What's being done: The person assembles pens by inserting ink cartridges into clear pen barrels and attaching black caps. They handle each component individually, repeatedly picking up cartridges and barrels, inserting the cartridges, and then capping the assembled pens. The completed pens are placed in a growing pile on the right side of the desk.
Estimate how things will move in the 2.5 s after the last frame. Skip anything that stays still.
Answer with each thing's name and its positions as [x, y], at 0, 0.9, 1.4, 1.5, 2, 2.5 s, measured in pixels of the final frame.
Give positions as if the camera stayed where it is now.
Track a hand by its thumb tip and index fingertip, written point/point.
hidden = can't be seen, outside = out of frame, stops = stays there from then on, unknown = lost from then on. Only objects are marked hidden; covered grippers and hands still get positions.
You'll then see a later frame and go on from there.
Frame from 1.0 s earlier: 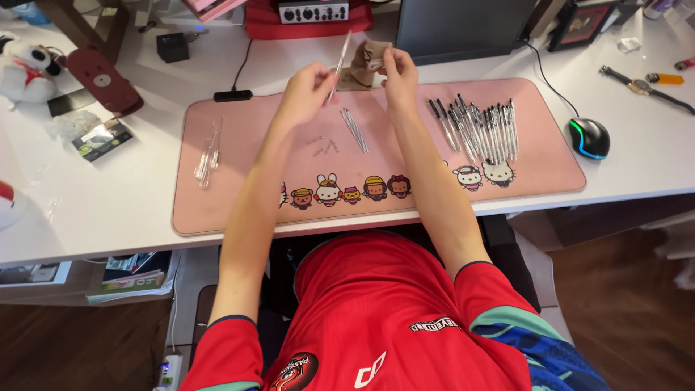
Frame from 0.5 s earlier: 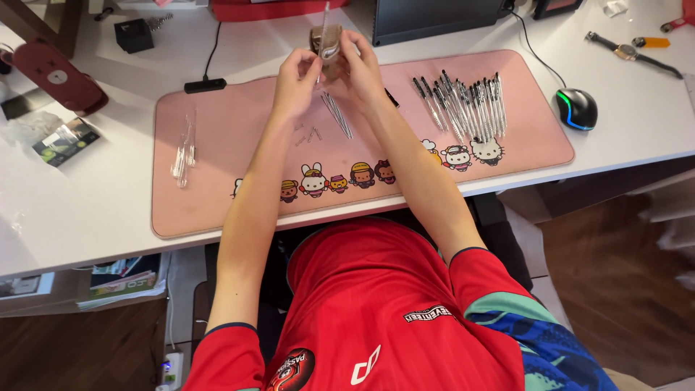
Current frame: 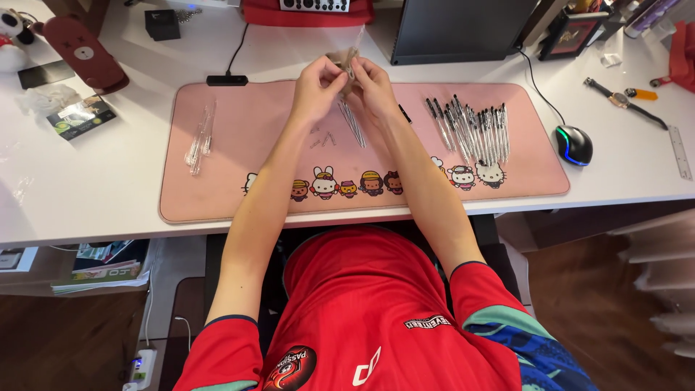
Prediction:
clear pen barrel: [349, 63] [354, 62] [363, 62] [363, 63] [361, 70] [359, 64]
brown patterned cloth: [344, 68] [344, 67] [350, 64] [352, 63] [361, 60] [366, 58]
right hand: [352, 61]/[347, 70] [353, 57]/[352, 72] [366, 49]/[365, 76] [369, 48]/[366, 76] [381, 48]/[371, 49] [388, 45]/[379, 49]

